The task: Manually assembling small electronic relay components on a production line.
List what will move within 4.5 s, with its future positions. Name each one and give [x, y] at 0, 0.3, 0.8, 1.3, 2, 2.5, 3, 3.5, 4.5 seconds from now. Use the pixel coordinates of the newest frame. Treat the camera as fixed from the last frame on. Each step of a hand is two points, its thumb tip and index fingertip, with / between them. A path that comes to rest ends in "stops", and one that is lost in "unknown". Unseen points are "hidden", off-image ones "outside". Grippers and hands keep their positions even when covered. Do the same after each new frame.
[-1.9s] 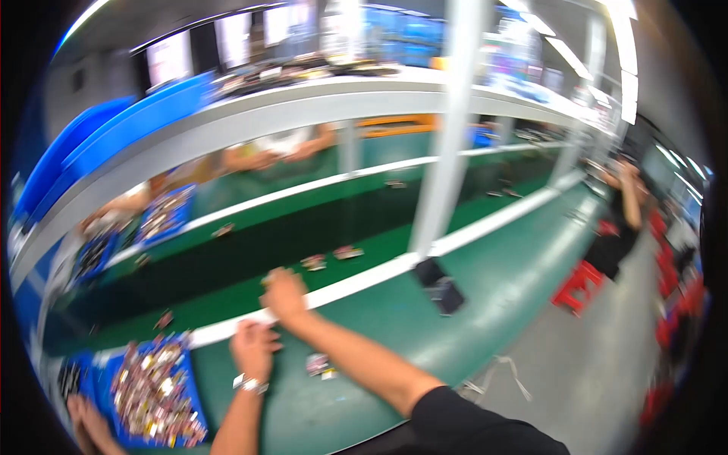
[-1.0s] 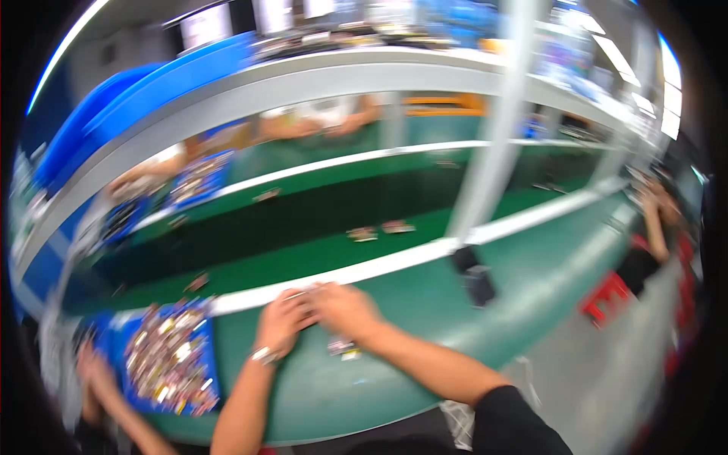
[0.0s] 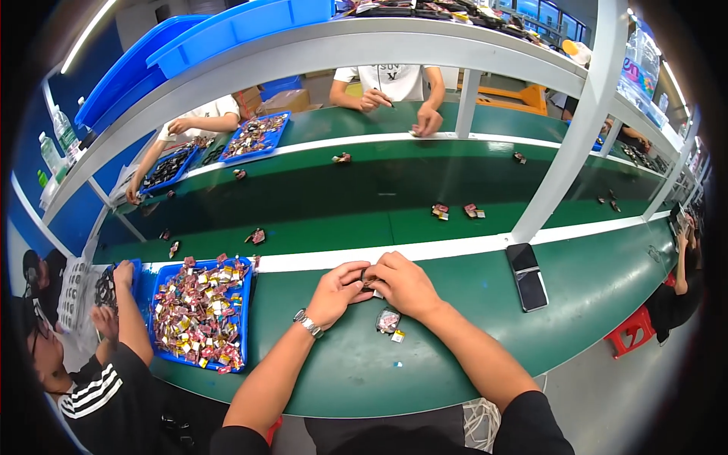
small black relay assembly: [369, 280] [370, 277] [379, 276] [385, 273] [392, 274] [384, 269] [384, 264] [367, 268] [379, 218]
left hand: [361, 283]/[368, 264] [363, 286]/[370, 266] [360, 283]/[367, 268] [358, 280]/[364, 267] [358, 279]/[363, 268] [356, 279]/[360, 268] [354, 279]/[358, 267] [356, 278]/[359, 266] [347, 266]/[348, 260]
right hand: [374, 285]/[372, 279] [373, 284]/[372, 278] [371, 285]/[372, 282] [368, 288]/[368, 284] [367, 286]/[365, 279] [366, 286]/[360, 279] [365, 287]/[359, 277] [367, 281]/[364, 273] [386, 208]/[394, 204]

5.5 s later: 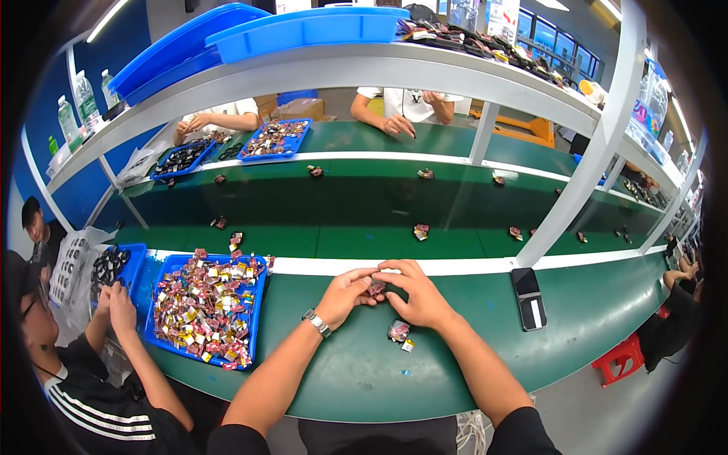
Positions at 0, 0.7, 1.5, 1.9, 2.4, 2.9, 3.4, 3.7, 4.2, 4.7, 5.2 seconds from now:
small black relay assembly: [377, 288] [383, 286] [386, 289] [386, 287] [385, 286] [383, 284] [379, 284] [381, 285] [376, 283] [422, 210] [459, 232]
small black relay assembly: [235, 240] [235, 240] [235, 240] [235, 240] [235, 240] [235, 240] [235, 240] [235, 240] [235, 240] [235, 240] [278, 242]
left hand: [370, 279]/[380, 274] [372, 293]/[379, 277] [373, 298]/[381, 281] [371, 289]/[378, 277] [370, 288]/[377, 278] [370, 288]/[377, 278] [369, 287]/[376, 275] [371, 287]/[378, 276] [364, 285]/[370, 271] [364, 278]/[365, 277] [336, 262]/[334, 264]
right hand: [388, 297]/[379, 276] [384, 302]/[387, 294] [383, 300]/[381, 297] [380, 296]/[377, 291] [379, 295]/[376, 289] [376, 295]/[372, 286] [379, 293]/[379, 285] [381, 291]/[381, 284] [371, 292]/[374, 276] [409, 226]/[419, 208] [301, 247]/[319, 231]

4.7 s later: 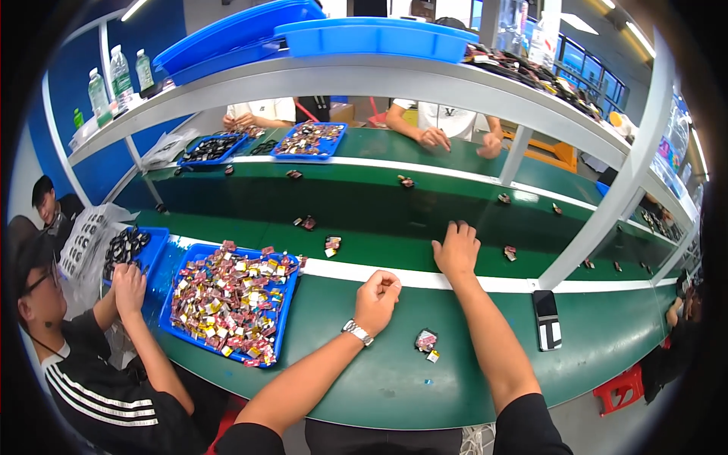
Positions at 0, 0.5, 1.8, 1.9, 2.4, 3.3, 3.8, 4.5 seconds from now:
small black relay assembly: [457, 225] [490, 249] stops
small black relay assembly: [332, 245] [332, 242] [438, 297] [439, 302] [438, 299] [445, 300] [445, 300] [455, 298]
left hand: [396, 286]/[397, 284] [373, 267]/[371, 269] [404, 300]/[414, 283] [406, 302]/[416, 286] [404, 306]/[414, 288] [407, 304]/[414, 290] [402, 300]/[411, 289] [398, 299]/[405, 287]
right hand: [441, 239]/[453, 223] [334, 249]/[353, 235] [422, 308]/[417, 301] [422, 311]/[417, 304] [424, 316]/[422, 307] [415, 311]/[416, 308] [411, 307]/[410, 301] [405, 304]/[405, 298]

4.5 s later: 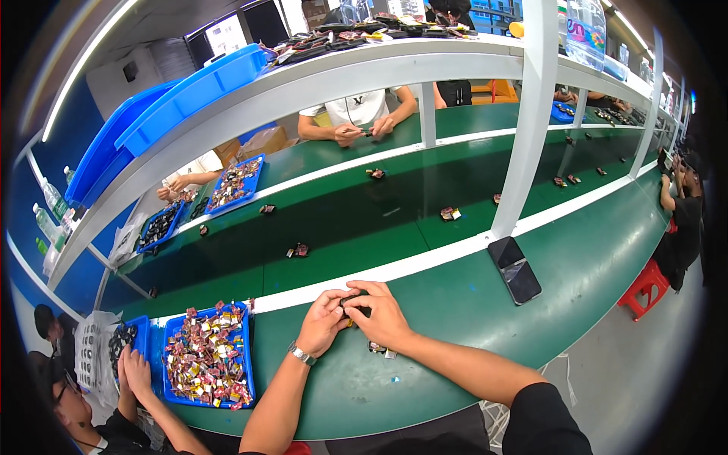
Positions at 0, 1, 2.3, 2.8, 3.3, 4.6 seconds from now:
small black relay assembly: [351, 304] [349, 303] [346, 312] [349, 309] [342, 308] [405, 232]
small black relay assembly: [299, 250] [299, 250] [299, 250] [299, 250] [299, 250] [300, 324]
right hand: [349, 311]/[348, 305] [348, 314]/[341, 304] [353, 308]/[352, 302] [355, 304]/[354, 299] [349, 315]/[349, 296] [373, 310]/[356, 293]

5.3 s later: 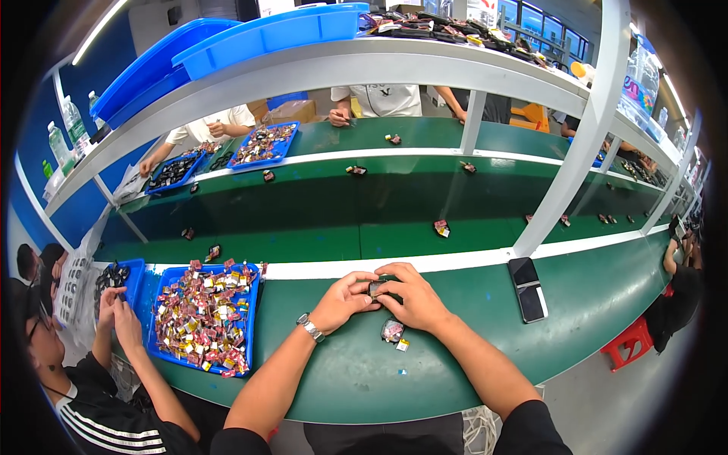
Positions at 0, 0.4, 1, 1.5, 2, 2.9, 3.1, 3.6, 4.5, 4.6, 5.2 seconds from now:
small black relay assembly: [378, 289] [381, 289] [379, 290] [379, 290] [374, 289] [367, 282] [368, 271] [434, 222] stops
small black relay assembly: [392, 332] [392, 332] [392, 332] [392, 332] [392, 332] [392, 332] [392, 332] [392, 332] [384, 310] [384, 308] [383, 300]
left hand: [368, 297]/[376, 278] [367, 293]/[374, 279] [364, 291]/[371, 280] [363, 290]/[368, 278] [365, 289]/[370, 276] [362, 284]/[367, 274] [356, 276]/[354, 258] [366, 282]/[372, 270] [380, 305]/[390, 295] [378, 302]/[388, 289] [375, 301]/[384, 285]
right hand: [383, 299]/[382, 296] [382, 299]/[381, 295] [377, 299]/[374, 291] [377, 298]/[372, 289] [378, 294]/[376, 284] [371, 291]/[371, 281] [369, 274]/[369, 260] [407, 297]/[408, 286] [392, 303]/[394, 294] [389, 302]/[392, 295] [391, 310]/[390, 303]

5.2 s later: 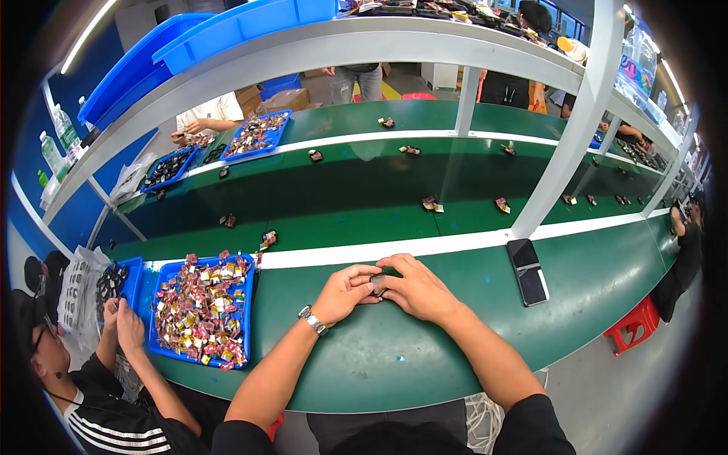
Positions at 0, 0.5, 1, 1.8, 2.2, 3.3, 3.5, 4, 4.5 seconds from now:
small black relay assembly: [379, 284] [379, 283] [378, 284] [378, 281] [366, 273] [367, 278] [368, 278] [370, 240] [396, 211]
left hand: [372, 286]/[380, 270] [370, 289]/[378, 272] [369, 284]/[377, 271] [369, 281]/[376, 269] [350, 277]/[353, 265] [361, 279]/[369, 267] [362, 279]/[369, 267] [343, 260]/[344, 246] [314, 248]/[311, 245]
right hand: [388, 294]/[386, 288] [383, 294]/[381, 290] [379, 291]/[377, 283] [380, 289]/[375, 280] [364, 286]/[360, 281] [375, 283]/[373, 274] [376, 282]/[374, 278] [368, 242]/[368, 227] [326, 240]/[349, 223]

